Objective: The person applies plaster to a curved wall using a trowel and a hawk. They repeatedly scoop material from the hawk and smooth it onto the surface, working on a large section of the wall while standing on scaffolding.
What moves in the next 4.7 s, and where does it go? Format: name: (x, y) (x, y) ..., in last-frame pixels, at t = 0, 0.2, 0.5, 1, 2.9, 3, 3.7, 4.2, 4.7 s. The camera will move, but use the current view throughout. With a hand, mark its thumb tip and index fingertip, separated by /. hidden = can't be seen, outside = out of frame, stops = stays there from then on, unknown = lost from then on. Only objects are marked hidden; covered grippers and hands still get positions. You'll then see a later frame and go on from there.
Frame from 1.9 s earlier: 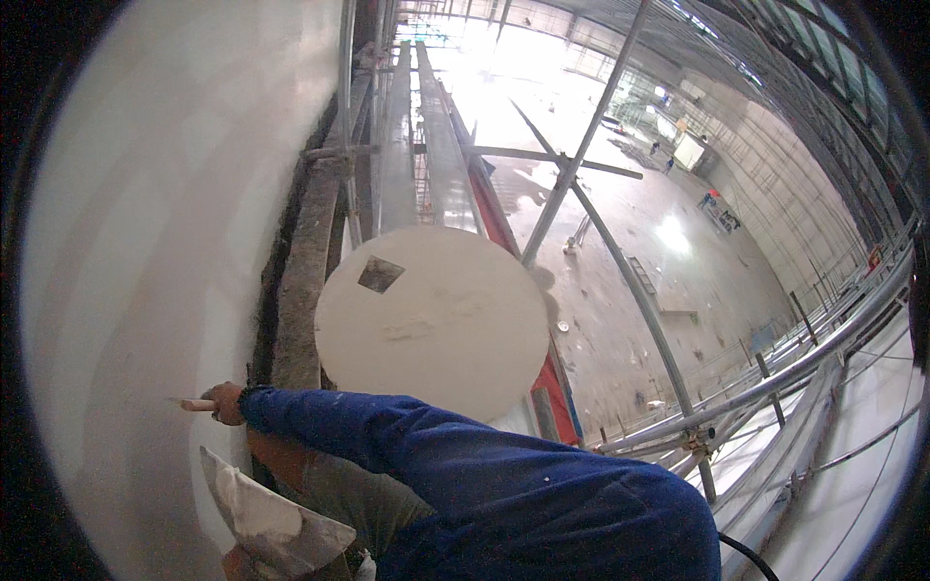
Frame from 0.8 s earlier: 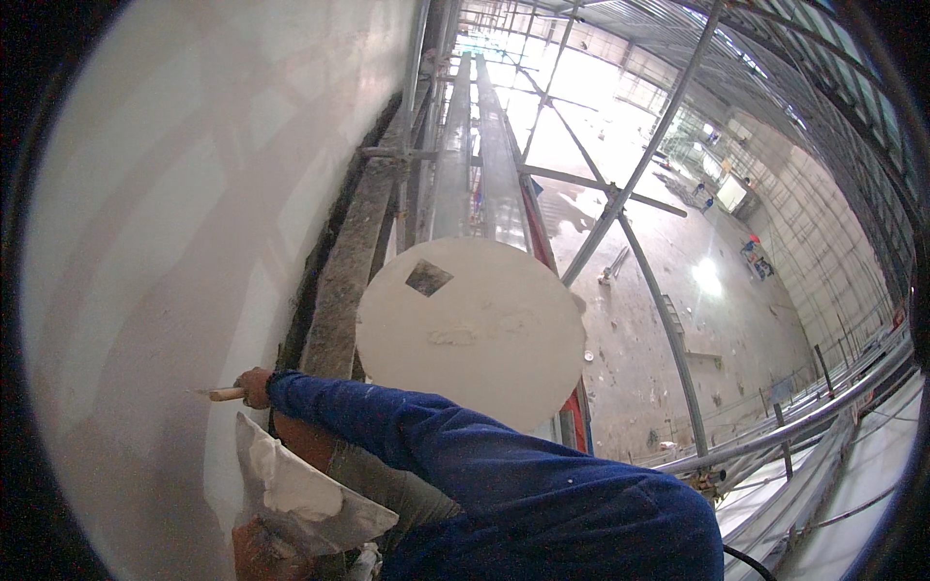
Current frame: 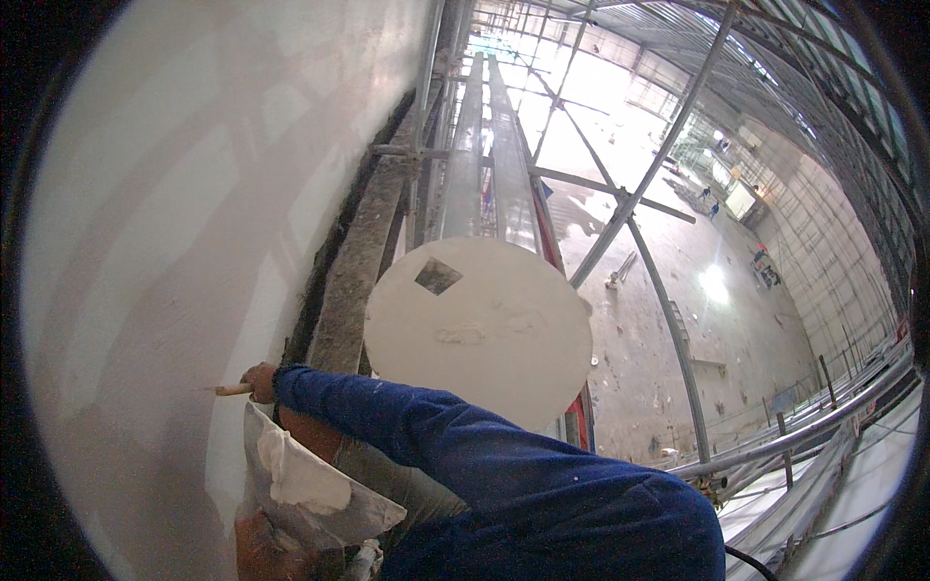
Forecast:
left hand: (301, 519)/(302, 511) (305, 531)/(303, 519) (322, 541)/(301, 513) (325, 545)/(304, 517) (321, 547)/(300, 519) (321, 551)/(302, 521) (316, 538)/(302, 518) (314, 544)/(300, 518) (322, 551)/(305, 523)

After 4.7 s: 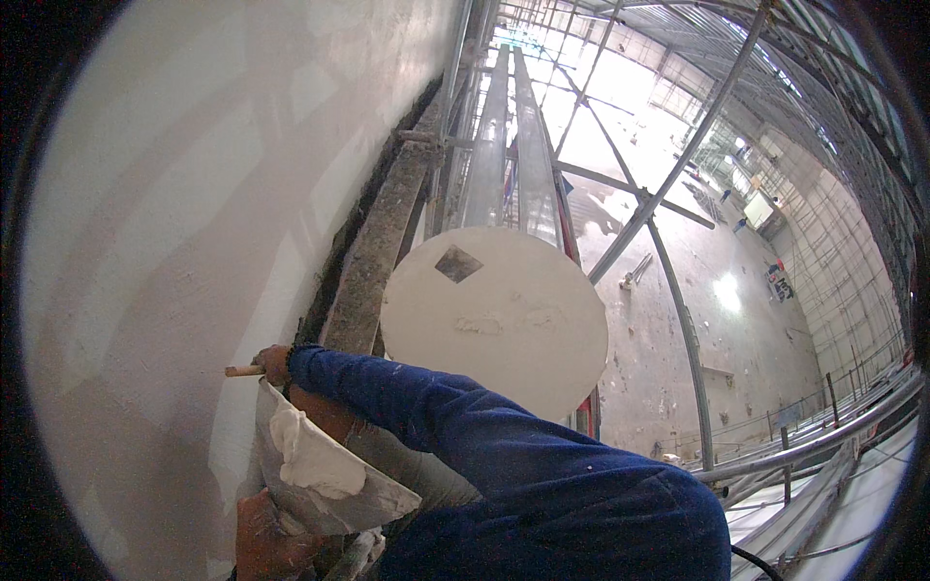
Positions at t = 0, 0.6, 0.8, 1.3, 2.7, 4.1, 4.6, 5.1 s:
wide rectangular plastering blade with wooden grip: (240, 370) (233, 372) (238, 374) (242, 333) outside hidden outside outside
triangular putty knife with plaster: (324, 471) (315, 473) (323, 473) (186, 449) hidden outside outside outside
left hand: (330, 534)/(313, 505) (312, 529)/(297, 496) (327, 531)/(311, 498) (222, 505)/(187, 481) unknown
right hand: (263, 384)/(259, 373) (258, 386)/(251, 375) (264, 386)/(256, 376) (244, 348)/(227, 326) unknown

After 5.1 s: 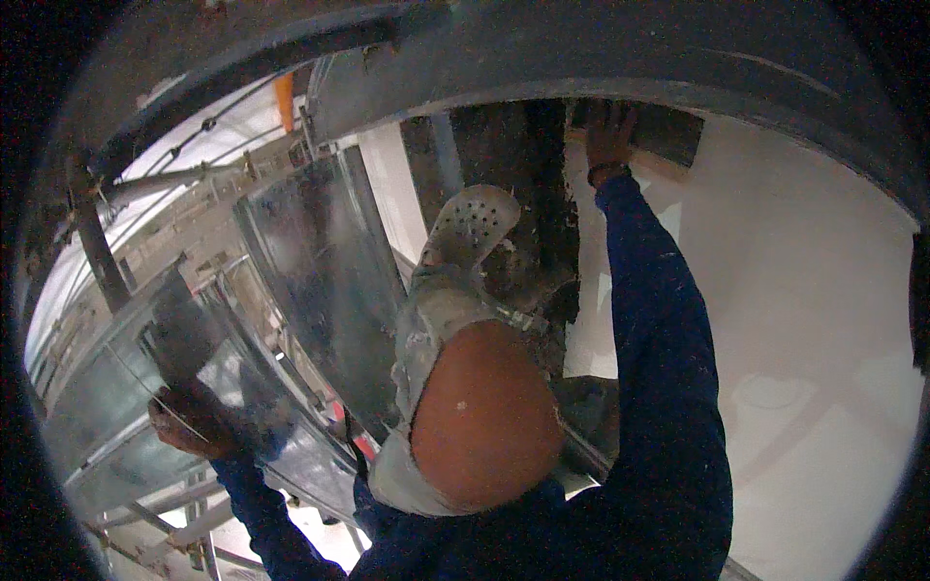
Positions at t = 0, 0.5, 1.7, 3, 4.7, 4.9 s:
wide rectangular plastering blade with wooden grip: (642, 135) (622, 189) (647, 178) (635, 205) (681, 127) (682, 129)
triangular putty knife with plaster: (150, 395) (140, 396) (126, 374) (137, 399) (134, 367) (131, 370)
left hand: (178, 378)/(173, 396) (170, 386)/(168, 401) (175, 372)/(159, 380) (179, 381)/(162, 390) (177, 374)/(165, 382) (174, 376)/(163, 382)
right hand: (593, 128)/(595, 103) (573, 195)/(585, 167) (613, 190)/(609, 166) (607, 216)/(606, 193) (634, 124)/(642, 95) (635, 123)/(645, 97)

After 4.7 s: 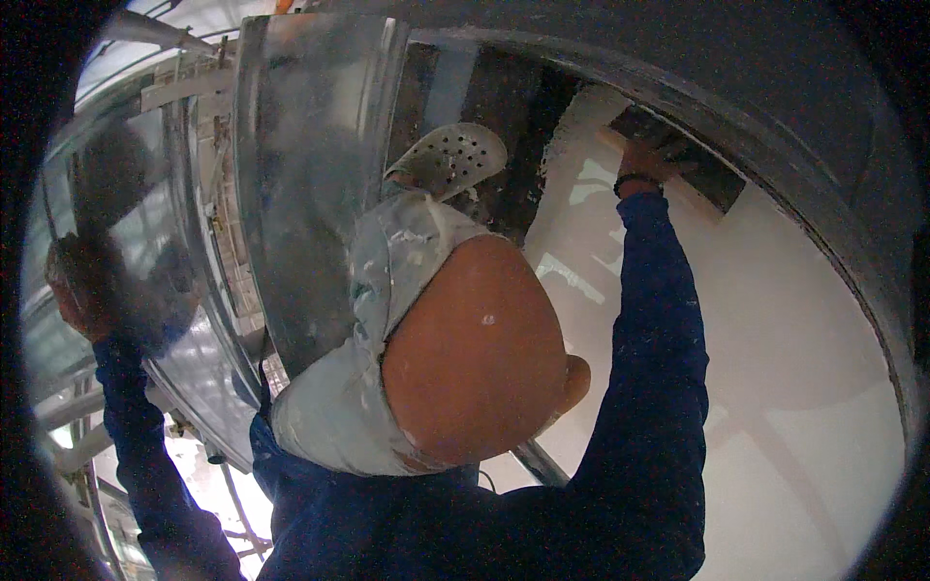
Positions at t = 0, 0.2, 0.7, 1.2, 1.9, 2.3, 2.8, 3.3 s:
wide rectangular plastering blade with wooden grip: (676, 160) (674, 162) (624, 217) (597, 274) (717, 395) (727, 268) (769, 340) (737, 343)
triangular putty knife with plaster: (51, 218) (46, 220) (61, 214) (78, 207) (722, 403) (791, 317) (812, 366) (791, 172)
left hand: (90, 238)/(75, 246) (86, 239)/(73, 245) (88, 240)/(71, 227) (93, 221)/(67, 220) (606, 515)/(633, 363) (642, 422)/(667, 346) (795, 367)/(842, 390) (701, 156)/(736, 128)
right hand: (635, 140)/(654, 120) (636, 140)/(655, 123) (592, 210)/(603, 192) (570, 291)/(571, 268) (661, 392)/(668, 352) (672, 316)/(707, 266) (778, 373)/(787, 323) (735, 377)/(743, 367)

